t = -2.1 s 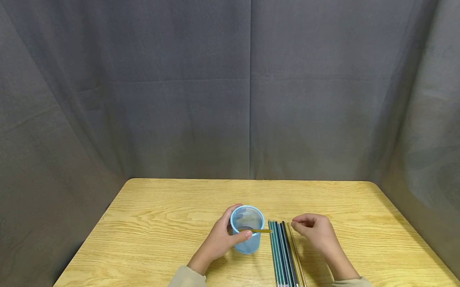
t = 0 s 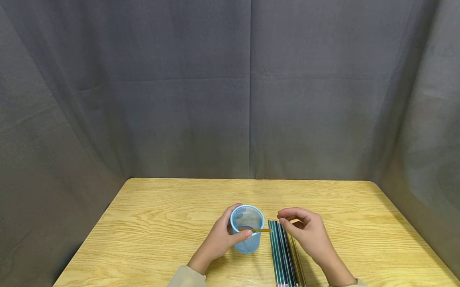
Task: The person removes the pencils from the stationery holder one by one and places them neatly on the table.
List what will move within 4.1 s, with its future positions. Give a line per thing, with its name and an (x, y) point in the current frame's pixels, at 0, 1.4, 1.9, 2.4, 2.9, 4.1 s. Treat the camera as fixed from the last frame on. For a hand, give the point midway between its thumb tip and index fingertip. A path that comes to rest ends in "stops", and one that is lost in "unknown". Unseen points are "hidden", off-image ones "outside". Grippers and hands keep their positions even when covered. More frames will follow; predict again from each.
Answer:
right hand: (277, 213) (263, 225) (260, 226) (258, 227) (259, 225) (270, 219)

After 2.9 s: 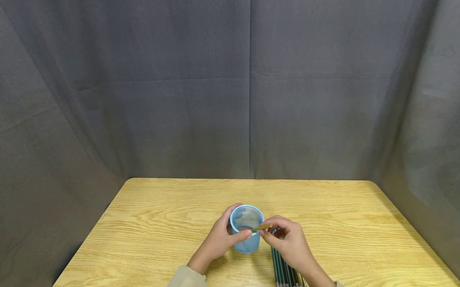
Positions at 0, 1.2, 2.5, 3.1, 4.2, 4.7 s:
yellow pencil: (257, 229) (263, 225) (274, 219) (280, 216) (293, 221) (297, 228)
right hand: (259, 225) (269, 219) (282, 212) (288, 210) (292, 202) (292, 203)

